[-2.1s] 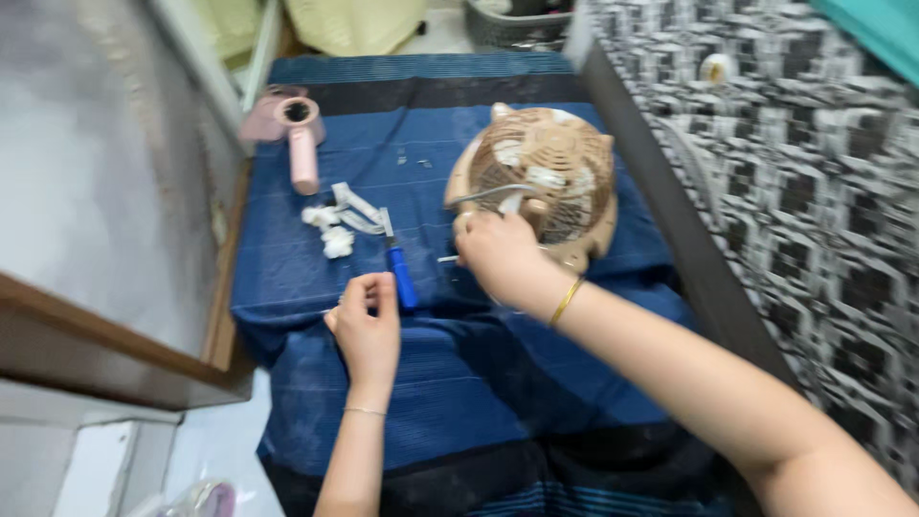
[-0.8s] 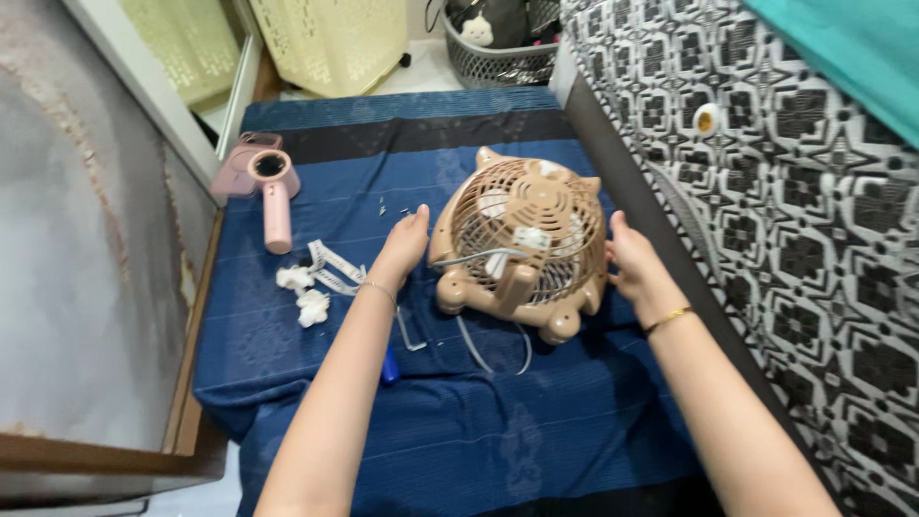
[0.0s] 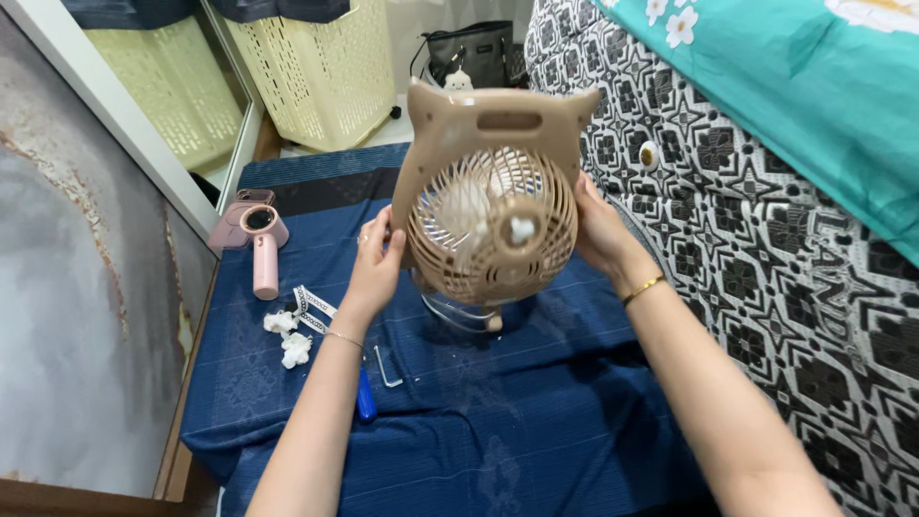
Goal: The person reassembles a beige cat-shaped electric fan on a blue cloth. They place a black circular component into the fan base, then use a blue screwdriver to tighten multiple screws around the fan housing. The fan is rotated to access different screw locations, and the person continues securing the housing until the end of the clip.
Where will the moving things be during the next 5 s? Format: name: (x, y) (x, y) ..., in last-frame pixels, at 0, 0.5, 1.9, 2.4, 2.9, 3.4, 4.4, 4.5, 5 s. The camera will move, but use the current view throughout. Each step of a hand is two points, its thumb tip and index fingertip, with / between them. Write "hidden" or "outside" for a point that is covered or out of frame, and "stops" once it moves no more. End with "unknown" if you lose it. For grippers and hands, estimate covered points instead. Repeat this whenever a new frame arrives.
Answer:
beige cat-shaped electric fan: (491, 204) (493, 231) (477, 191) (485, 207) (487, 229) (492, 222) (492, 222) (492, 222) (491, 230)
left hand: (404, 230)/(397, 203) (413, 251)/(402, 220) (403, 174)/(403, 173) (406, 200)/(409, 188) (361, 248)/(357, 236) (362, 237)/(357, 240) (474, 302)/(472, 233) (491, 295)/(486, 220) (504, 172)/(447, 157)
right hand: (580, 175)/(552, 163) (584, 195)/(566, 179) (474, 73)/(474, 85) (500, 105)/(491, 112) (512, 177)/(519, 151) (445, 340)/(450, 332) (488, 299)/(479, 286) (506, 292)/(498, 282) (573, 265)/(567, 258)

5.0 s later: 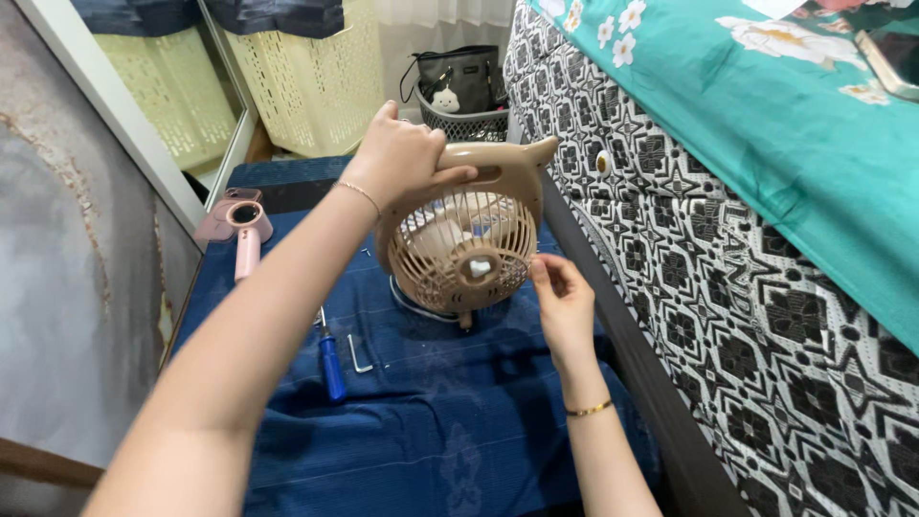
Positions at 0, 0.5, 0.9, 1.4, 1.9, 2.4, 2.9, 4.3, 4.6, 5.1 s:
beige cat-shaped electric fan: (464, 230) (449, 208) (483, 278) (487, 302) (492, 306) (492, 302) (482, 305) stops
left hand: (474, 174)/(423, 160) (398, 176)/(359, 191) (399, 288)/(400, 310) (426, 357)/(422, 350) (428, 358)/(431, 379) (428, 355)/(435, 380) (381, 375)/(368, 375) (367, 401)/(350, 386) (366, 401)/(342, 382) (365, 400)/(341, 383)
right hand: (537, 262)/(532, 257) (557, 256)/(552, 251) (461, 259)/(465, 251) (412, 323)/(408, 320) (424, 337)/(424, 339) (428, 342)/(427, 345) (429, 324)/(425, 325) (430, 340)/(431, 345) (430, 342)/(430, 347) (431, 336)/(429, 339)

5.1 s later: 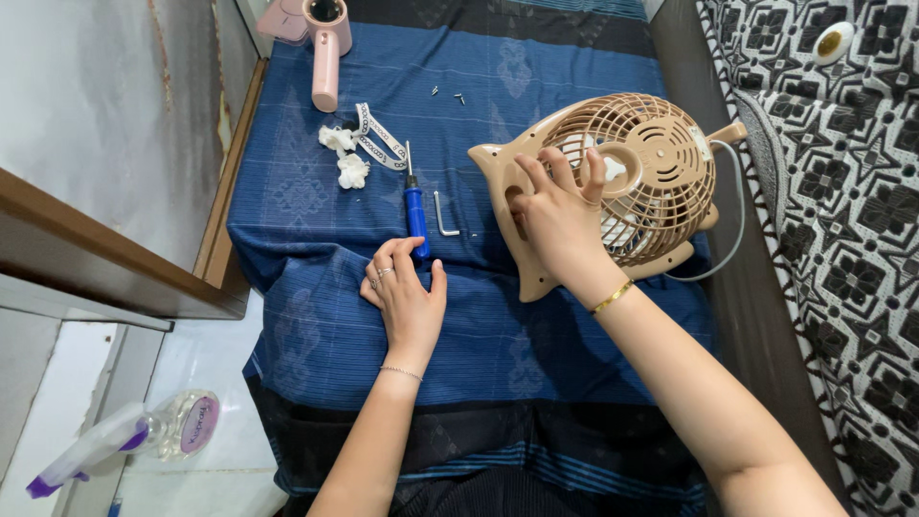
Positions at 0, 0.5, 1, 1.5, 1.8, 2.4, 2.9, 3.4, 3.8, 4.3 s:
blue screwdriver: (415, 208) (415, 208) (412, 206) (473, 191) (576, 190) (589, 183) (586, 182) stops
left hand: (440, 264)/(419, 240) (439, 263)/(416, 238) (422, 240)/(399, 220) (475, 206)/(461, 170) (527, 193)/(519, 148) (520, 256)/(500, 202) stops
right hand: (527, 213)/(524, 217) (527, 211)/(522, 207) (537, 205)/(527, 186) (505, 232)/(493, 160) (565, 175)/(579, 123) (583, 168)/(609, 133) (579, 168)/(603, 134) (570, 168)/(592, 135) (568, 167)/(590, 134) (568, 175)/(589, 139)

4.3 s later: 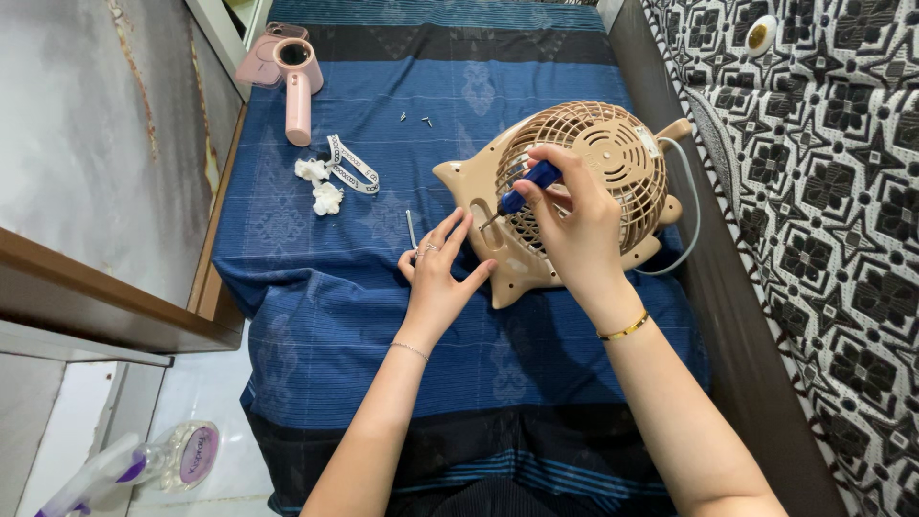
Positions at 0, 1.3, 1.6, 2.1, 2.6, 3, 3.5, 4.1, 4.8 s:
blue screwdriver: (523, 191) (512, 195) (509, 187) (498, 174) (506, 175) (500, 181) stops
left hand: (494, 268)/(470, 215) (497, 271)/(472, 219) (497, 249)/(471, 199) (513, 197)/(507, 167) (513, 202)/(498, 152) (518, 205)/(498, 147) (507, 193)/(478, 127) (505, 200)/(470, 124) (506, 202)/(471, 121)
right hand: (518, 183)/(532, 148) (502, 195)/(511, 158) (493, 182)/(513, 147) (511, 177)/(502, 137) (474, 172)/(514, 156) (486, 172)/(522, 156) (499, 188)/(497, 147) (483, 186)/(506, 154) (477, 169)/(515, 154)

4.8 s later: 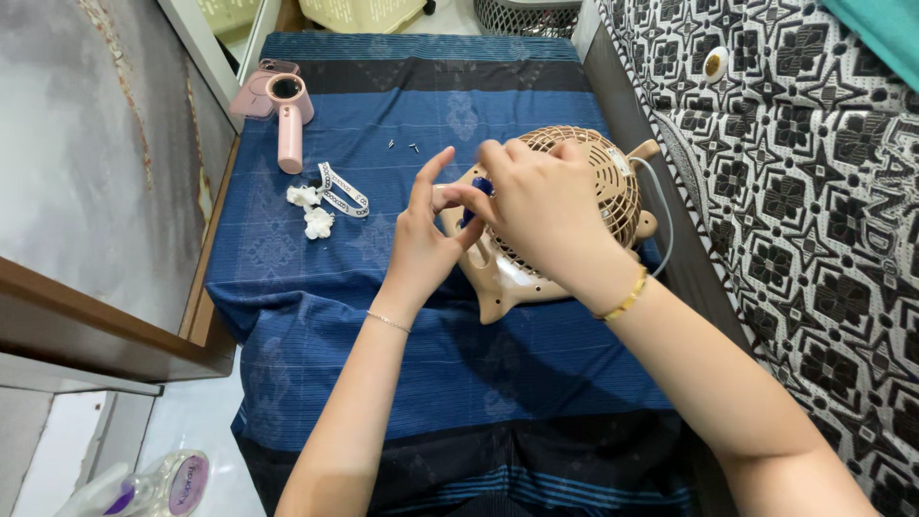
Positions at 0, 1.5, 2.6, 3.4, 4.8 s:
blue screwdriver: (475, 200) (478, 198) (484, 213) (473, 229) (472, 227)
left hand: (487, 222)/(450, 148) (484, 223)/(428, 141) (481, 227)/(448, 150) (455, 241)/(433, 203) (473, 261)/(460, 236)
right hand: (457, 191)/(492, 177) (455, 202)/(491, 175) (501, 191)/(512, 185) (486, 223)/(473, 189) (478, 225)/(491, 208)

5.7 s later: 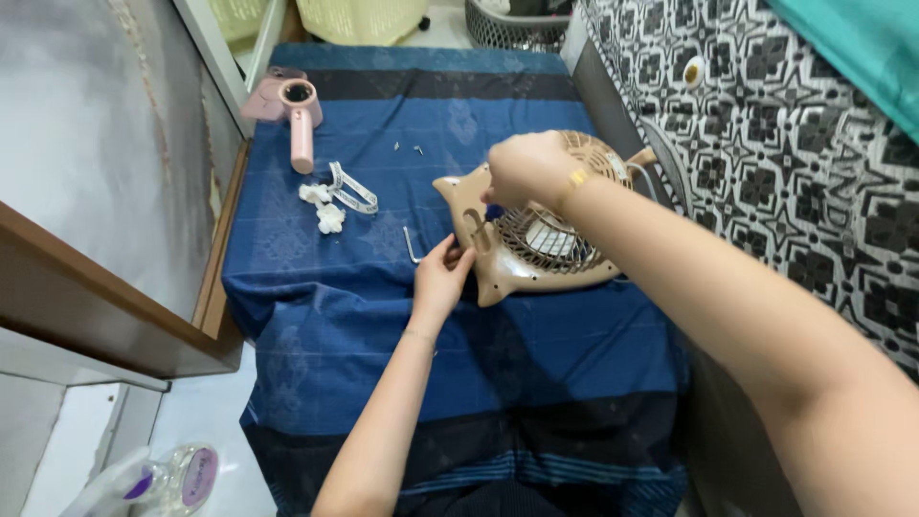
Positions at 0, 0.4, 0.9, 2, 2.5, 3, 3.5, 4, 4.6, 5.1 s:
blue screwdriver: (494, 213) (466, 221) (404, 232) stops
silver L-shaped hex key: (409, 247) (409, 247) (354, 246) (490, 223) hidden hidden hidden hidden hidden hidden
left hand: (476, 244)/(464, 224) (416, 277)/(418, 262) (356, 257)/(355, 250) (478, 281)/(466, 249) (486, 287)/(472, 253) (471, 267)/(466, 244) (475, 242)/(469, 234) (472, 246)/(463, 238) (464, 249)/(464, 235) (461, 246)/(457, 236)
right hand: (484, 197)/(509, 176) (478, 246)/(477, 217) (412, 274)/(409, 240) (502, 228)/(497, 221) (488, 231)/(489, 221) (487, 242)/(477, 229) (485, 240)/(485, 227) (491, 249)/(486, 235) (477, 263)/(477, 253) (471, 256)/(464, 237)

